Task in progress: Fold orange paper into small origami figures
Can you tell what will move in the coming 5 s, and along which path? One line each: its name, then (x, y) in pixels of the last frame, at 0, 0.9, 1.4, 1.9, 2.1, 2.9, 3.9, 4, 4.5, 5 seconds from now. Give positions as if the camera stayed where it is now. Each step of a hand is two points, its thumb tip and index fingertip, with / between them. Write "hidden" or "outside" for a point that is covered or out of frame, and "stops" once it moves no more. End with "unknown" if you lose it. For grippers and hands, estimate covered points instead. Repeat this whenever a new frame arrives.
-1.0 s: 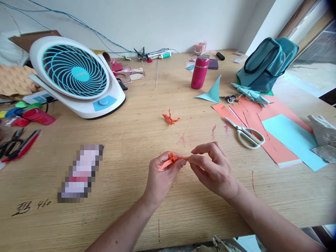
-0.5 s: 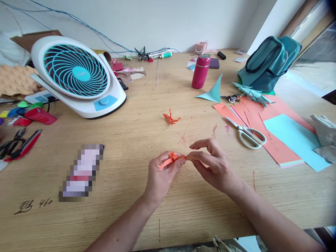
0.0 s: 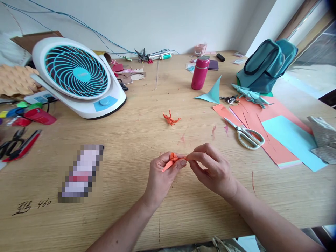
folded orange origami paper: (173, 158) (175, 163) (177, 165) (177, 166) (177, 166) (177, 164) (175, 163) (175, 163) (176, 167) (175, 163)
right hand: (191, 159)/(187, 160) (186, 157)/(187, 154) (187, 160)/(186, 151) (187, 163)/(186, 152) (187, 163)/(186, 155) (190, 162)/(190, 153) (189, 164)/(188, 152) stops

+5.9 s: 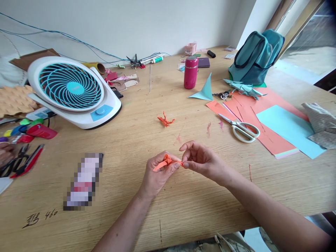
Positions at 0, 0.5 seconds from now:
right hand: (182, 164)/(181, 152) (183, 171)/(182, 156)

